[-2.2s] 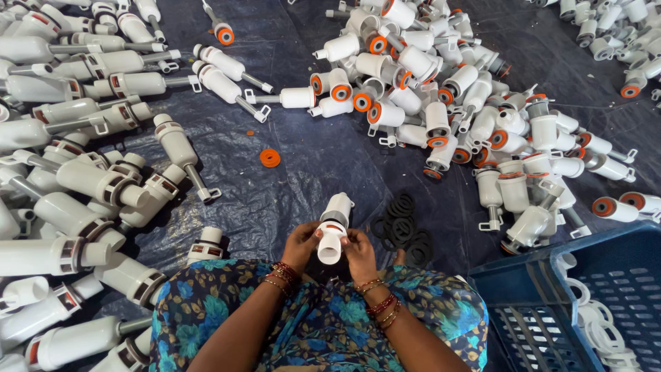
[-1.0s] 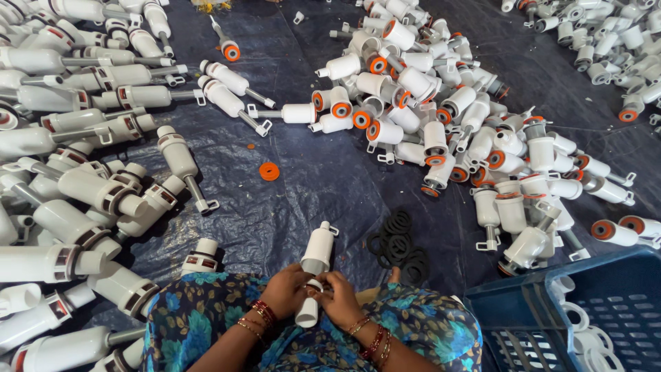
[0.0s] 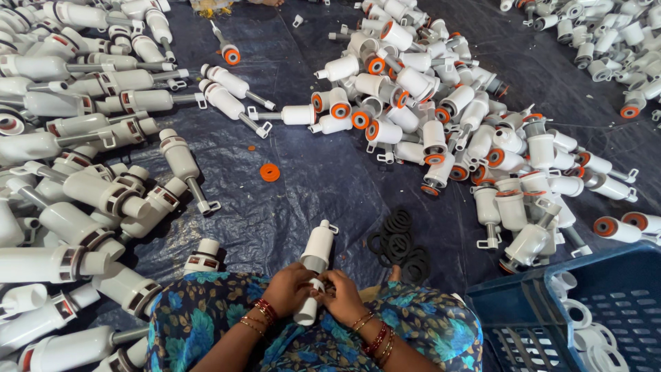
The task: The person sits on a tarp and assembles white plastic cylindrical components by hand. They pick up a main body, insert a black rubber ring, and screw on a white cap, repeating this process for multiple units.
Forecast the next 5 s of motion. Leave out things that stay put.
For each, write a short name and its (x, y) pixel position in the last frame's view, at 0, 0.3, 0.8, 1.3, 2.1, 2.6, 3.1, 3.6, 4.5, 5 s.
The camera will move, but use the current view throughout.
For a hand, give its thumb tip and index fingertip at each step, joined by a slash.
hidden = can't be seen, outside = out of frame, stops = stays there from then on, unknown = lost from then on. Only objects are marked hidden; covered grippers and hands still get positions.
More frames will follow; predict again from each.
white valve assembly with slotted cap: (314, 267) (315, 269) (312, 271) (313, 275) (315, 274) (316, 272) (318, 266) (318, 265) (314, 260) (324, 285)
left hand: (313, 293)/(315, 279) (315, 292)/(315, 281) (308, 295)/(307, 280) (307, 304)/(308, 289) (312, 319)/(314, 295) (312, 318)/(313, 293) (313, 315)/(315, 289) (315, 311)/(315, 286) (315, 308)/(305, 262) (277, 263)/(298, 261)
right hand: (311, 294)/(319, 281) (315, 295)/(320, 282) (313, 299)/(317, 281) (310, 307)/(318, 289) (316, 321)/(319, 299) (324, 319)/(324, 297) (322, 314)/(323, 293) (325, 311)/(324, 291) (317, 303)/(324, 266) (335, 312)/(342, 274)

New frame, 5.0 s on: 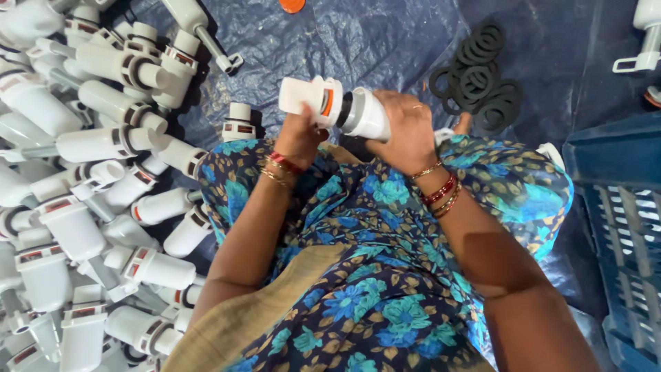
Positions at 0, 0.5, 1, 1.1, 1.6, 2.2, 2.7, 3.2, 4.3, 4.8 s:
white valve assembly with slotted cap: (356, 112) (357, 117) (361, 122) (361, 123) (360, 133) (366, 152) (373, 156) (353, 122) (346, 126) (344, 105)
left hand: (295, 93)/(325, 87) (341, 94)/(343, 83) (350, 100)/(348, 91) (352, 103)/(348, 93) (367, 128)/(359, 101) (378, 153)/(372, 126) (389, 178)/(379, 136) (337, 92)/(323, 82) (357, 128)/(347, 98) (353, 103)/(338, 78)
right hand: (372, 141)/(376, 96) (363, 146)/(375, 99) (368, 154)/(380, 103) (370, 157)/(380, 106) (365, 161)/(381, 111) (361, 183)/(370, 134) (376, 187)/(373, 117) (364, 167)/(353, 102) (339, 159)/(351, 99) (337, 141)/(353, 87)

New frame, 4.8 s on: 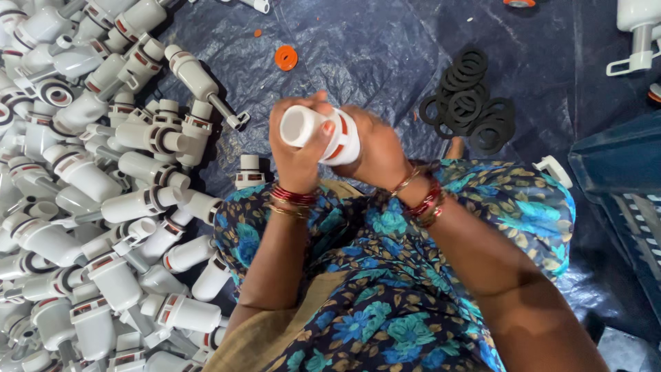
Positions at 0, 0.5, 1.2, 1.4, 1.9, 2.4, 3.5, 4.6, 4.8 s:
white valve assembly with slotted cap: (325, 133) (323, 135) (327, 131) (328, 139) (328, 133) (322, 130) (331, 154) (329, 150) (328, 149)
left hand: (330, 131)/(313, 112) (327, 125)/(306, 111) (330, 122)/(307, 102) (333, 131)/(317, 116) (338, 124)/(320, 108) (320, 119)/(303, 109) (340, 162)/(331, 141) (347, 147)/(331, 127) (339, 141)/(314, 123)
right hand: (328, 166)/(333, 117) (329, 151)/(340, 109) (325, 158)/(338, 107) (325, 161)/(340, 111) (322, 159)/(337, 117) (326, 161)/(341, 111) (333, 194)/(329, 138) (328, 178)/(333, 127) (324, 171)/(339, 122)

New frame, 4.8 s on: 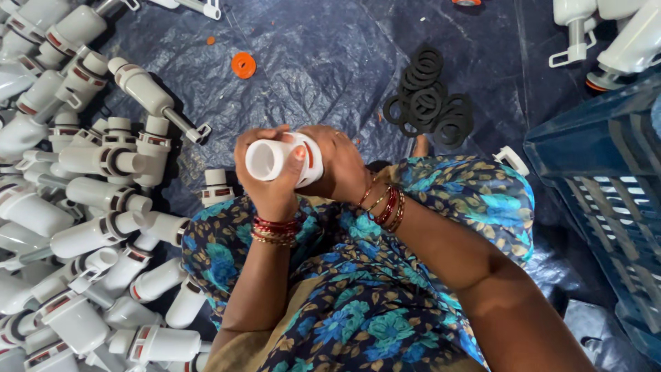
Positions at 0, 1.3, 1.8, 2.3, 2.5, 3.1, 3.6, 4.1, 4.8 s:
white valve assembly with slotted cap: (289, 159) (308, 128) (301, 130) (299, 127) (296, 123) (296, 124) hidden hidden hidden
black rubber ring: hidden hidden (410, 49) (299, 126) (295, 122) (296, 124) hidden hidden hidden
white valve body with orange seal: hidden outside outside outside outside outside outside outside (315, 21)
left hand: (299, 151)/(272, 135) (325, 131)/(301, 110) (319, 136)/(296, 113) (299, 132)/(292, 108) (292, 132)/(281, 103) (304, 135)/(277, 106) (224, 116)/(173, 118) (303, 111)/(287, 92) (311, 100)/(314, 92)
right hand: (288, 181)/(298, 132) (391, 94)/(411, 80) (410, 50)/(413, 45) (301, 118)/(293, 107) (298, 130)/(288, 102) (312, 127)/(298, 102) (362, 50)/(373, 28) outside (347, 26)/(357, 2)

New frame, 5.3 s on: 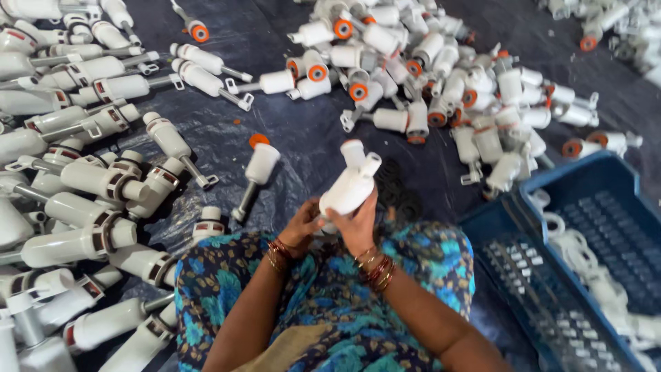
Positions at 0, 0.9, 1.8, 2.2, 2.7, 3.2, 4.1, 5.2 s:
white valve body with orange seal: (347, 193) (329, 212) (317, 197) (300, 207) (262, 209) (267, 203) (269, 212) (278, 208)
white valve body with orange seal and grey stem: (354, 156) (341, 160) stops
white slotted cap: hidden (590, 239) (634, 215) (361, 209) (306, 239) (317, 237) stops
left hand: (324, 219)/(327, 197) (296, 222)/(291, 219) (309, 224)/(298, 212) (314, 216)/(314, 208) (300, 236)/(303, 223) (314, 239)/(314, 223) (313, 239)/(305, 226) (305, 234)/(302, 222)
right hand: (326, 209)/(363, 177) (570, 247)/(578, 235) (635, 224)/(653, 223) (373, 210)/(377, 198) (322, 236)/(320, 216) (319, 248)/(318, 220) (316, 235)/(317, 225) (323, 234)/(318, 226)

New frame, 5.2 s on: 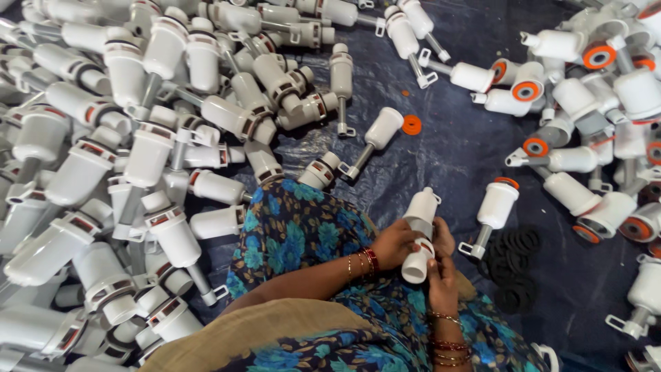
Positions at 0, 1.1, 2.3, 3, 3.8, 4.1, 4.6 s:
white valve body with orange seal: (421, 213) (421, 218) (438, 224) (458, 257) (444, 241) (456, 251) (464, 265)
white slotted cap: (418, 259) (414, 267) (421, 259) (395, 221) (419, 205) (435, 217) (452, 233)
left hand: (417, 247)/(422, 235) (419, 260)/(422, 245) (428, 277)/(426, 234) (375, 192)/(414, 213) (437, 220)/(430, 198) (452, 244)/(447, 209) (459, 269)/(470, 224)
right hand: (431, 261)/(431, 249) (423, 262)/(428, 255) (438, 267)/(438, 258) (453, 266)/(478, 238) (434, 260)/(465, 231) (434, 261)/(478, 237) (439, 270)/(477, 245)

